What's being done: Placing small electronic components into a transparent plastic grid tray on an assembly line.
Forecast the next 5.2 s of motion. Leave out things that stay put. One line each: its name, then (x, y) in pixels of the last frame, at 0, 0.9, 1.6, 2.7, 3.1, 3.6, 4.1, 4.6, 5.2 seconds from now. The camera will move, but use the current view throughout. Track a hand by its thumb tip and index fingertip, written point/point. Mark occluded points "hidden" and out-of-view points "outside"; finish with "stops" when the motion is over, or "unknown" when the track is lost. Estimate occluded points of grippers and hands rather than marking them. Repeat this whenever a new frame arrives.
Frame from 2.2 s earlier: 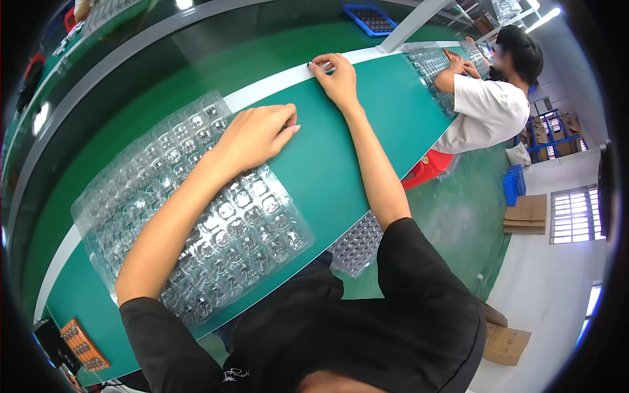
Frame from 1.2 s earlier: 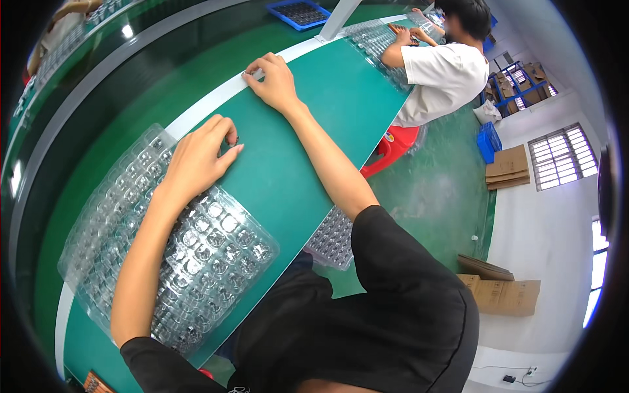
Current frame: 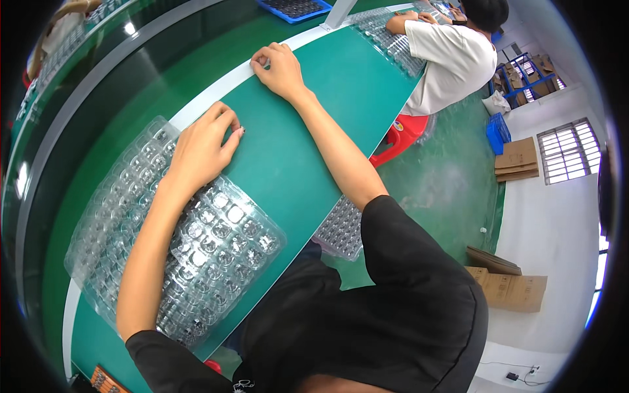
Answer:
small round electronic component: (258, 62) (255, 62) (255, 61) (254, 60) (254, 60) (254, 60) (262, 59) (267, 47) (215, 147)
left hand: (239, 131)/(231, 129) (239, 135)/(230, 133) (243, 136)/(233, 136) (244, 134)/(233, 129) (245, 136)/(233, 130) (245, 138)/(235, 133) (246, 138)/(236, 136) (175, 122)/(166, 124) (213, 321)/(202, 319)
right hand: (253, 64)/(255, 61) (256, 63)/(256, 61) (254, 64)/(256, 60) (267, 42)/(262, 54) (262, 44)/(258, 56) (260, 46)/(258, 56) (257, 60)/(261, 57) (262, 46)/(267, 43) (211, 148)/(207, 141)

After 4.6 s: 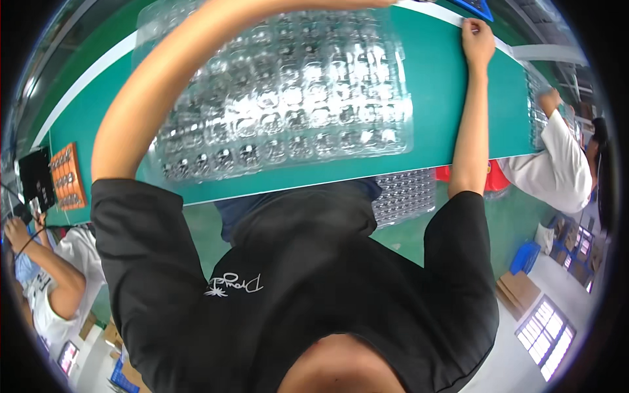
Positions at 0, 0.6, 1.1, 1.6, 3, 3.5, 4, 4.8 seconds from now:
mostly empty clear plastic grid tray: (280, 84) (280, 84) (280, 84) (280, 84) outside (294, 70) outside hidden
small round electronic component: (466, 23) (417, 37) (299, 145) (301, 146) (325, 38) hidden hidden hidden
small round electronic component: hidden (280, 147) (279, 149) (274, 151) (294, 40) hidden hidden hidden
left hand: outside (269, 163)/(263, 151) (266, 162)/(267, 148) (115, 117)/(107, 100) (128, 42)/(120, 18) (151, 81)/(138, 69) (100, 64)/(80, 50) unknown
right hand: (464, 18)/(467, 20) (417, 34)/(415, 28) (312, 158)/(306, 149) (375, 87)/(388, 53) (432, 1)/outside (420, 24)/(431, 8) (447, 0)/outside unknown

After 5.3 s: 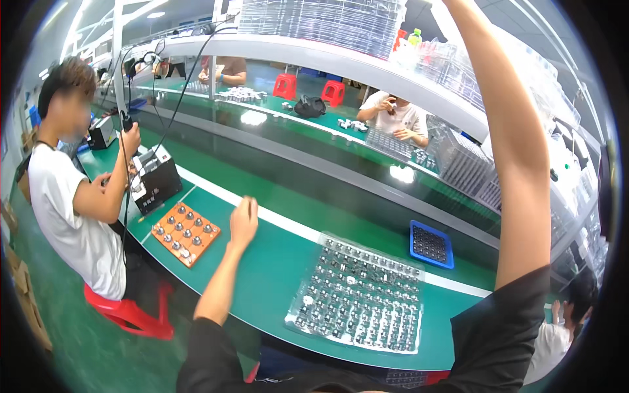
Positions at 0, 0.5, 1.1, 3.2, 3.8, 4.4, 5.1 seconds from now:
clear plastic grid tray full of components: (362, 294) (362, 294) (362, 294) (362, 294) (359, 301) (358, 300) (352, 306)
left hand: (255, 201)/(253, 204) (265, 210)/(262, 212) (262, 212)/(260, 216) (264, 211)/(261, 216) (302, 226)/(302, 227) (303, 234)/(305, 225) (309, 232)/(310, 224)
right hand: outside outside outside (421, 39)/(419, 37) (436, 277)/(434, 284) (422, 271)/(422, 279) (423, 270)/(424, 276)

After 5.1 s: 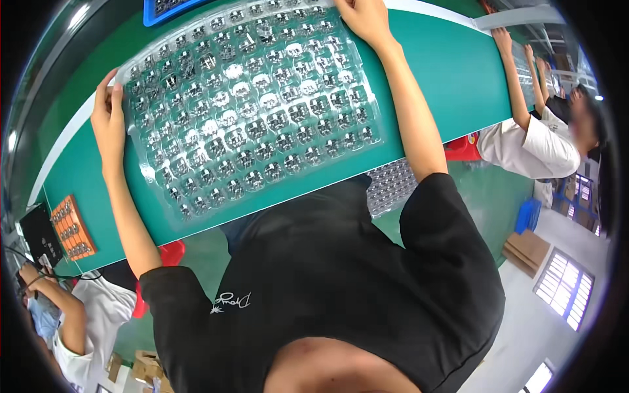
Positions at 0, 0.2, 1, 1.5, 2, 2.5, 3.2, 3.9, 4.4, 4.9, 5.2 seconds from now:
clear plastic grid tray full of components: (246, 103) (245, 102) (247, 102) (249, 117) (250, 101) stops
small round electronic component: hidden hidden hidden hidden (245, 43) (244, 38) (249, 27) (394, 51) (391, 53) (387, 62) (389, 62)
small round electronic component: hidden hidden hidden hidden hidden hidden hidden (381, 44) (369, 58) (364, 65) (365, 61)
left hand: (117, 86)/(115, 72) (115, 88)/(115, 75) (113, 89)/(113, 76) (109, 99)/(115, 91) (231, 61)/(224, 40) (197, 51)/(188, 39) (191, 82)/(178, 64) (386, 47)/(379, 36) (369, 51)/(367, 45) (364, 62)/(368, 57) (367, 50)/(368, 40)
right hand: outside/(335, 4) outside/(332, 2) (319, 1)/(331, 12) (333, 33)/(338, 38) (247, 46)/(244, 36) (251, 34)/(245, 23) (251, 39)/(255, 31) (395, 46)/(396, 43) (388, 55)/(390, 50) (388, 59)/(390, 55) (380, 6)/(382, 4)

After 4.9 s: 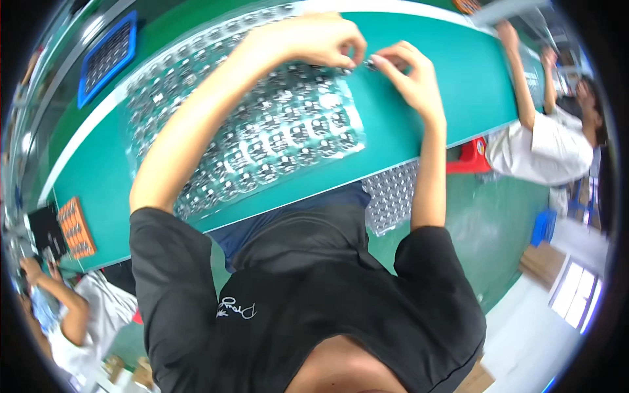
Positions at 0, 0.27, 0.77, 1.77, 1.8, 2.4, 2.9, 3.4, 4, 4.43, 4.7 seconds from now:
small round electronic component: (347, 69) (347, 64) (347, 55) (347, 55) (347, 55) (347, 55) (345, 57) (348, 61) stops
small round electronic component: hidden hidden hidden (260, 22) (280, 20) (357, 38) (357, 38) (355, 37) (350, 36) (370, 10) outside
small round electronic component: hidden hidden (245, 43) (384, 10) (386, 8) (381, 40) (386, 39) (377, 35) (376, 35) (389, 24) (390, 26)
left hand: (347, 66)/(353, 60) (352, 54)/(354, 44) (210, 70)/(205, 65) (251, 29)/(246, 24) (276, 25)/(271, 20) (352, 29)/(348, 22) (343, 57)/(341, 48) (360, 37)/(356, 29) (350, 43)/(345, 35) (369, 13)/(364, 10) outside
right hand: (375, 61)/(378, 58) (354, 5)/(358, 3) (251, 46)/(247, 34) (383, 3)/outside (394, 5)/(391, 2) (377, 45)/(387, 45) (369, 71)/(373, 67) (378, 37)/(381, 34) (376, 36)/(376, 35) (392, 27)/(394, 25) (393, 29)/(394, 28)

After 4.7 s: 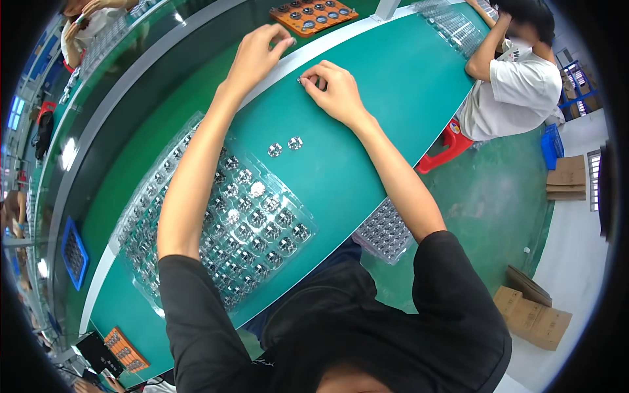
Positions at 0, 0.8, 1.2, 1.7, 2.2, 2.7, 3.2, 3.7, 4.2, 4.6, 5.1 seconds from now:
small round electronic component: (274, 149) (274, 149) (274, 149) (274, 149) (274, 149) (274, 149) (274, 149) (273, 130) (263, 44) hidden hidden
small round electronic component: (301, 81) (300, 81) (299, 79) (298, 79) (299, 78) (278, 37) (266, 43) hidden hidden hidden hidden
left hand: (291, 41)/(286, 39) (299, 26)/(296, 24) (288, 28)/(284, 27) (276, 33)/(272, 32) (272, 38)/(265, 33) (262, 144)/(260, 131) (259, 141)/(260, 135) (274, 135)/(267, 128) (267, 42)/(264, 37) (261, 47)/(256, 45) (253, 53)/(248, 50)
right hand: (304, 82)/(305, 79) (303, 82)/(304, 80) (304, 81)/(304, 79) (302, 80)/(302, 79) (301, 79)/(302, 76) (283, 35)/(285, 31) (270, 40)/(274, 36) (299, 93)/(299, 89) (299, 143)/(299, 135) stops

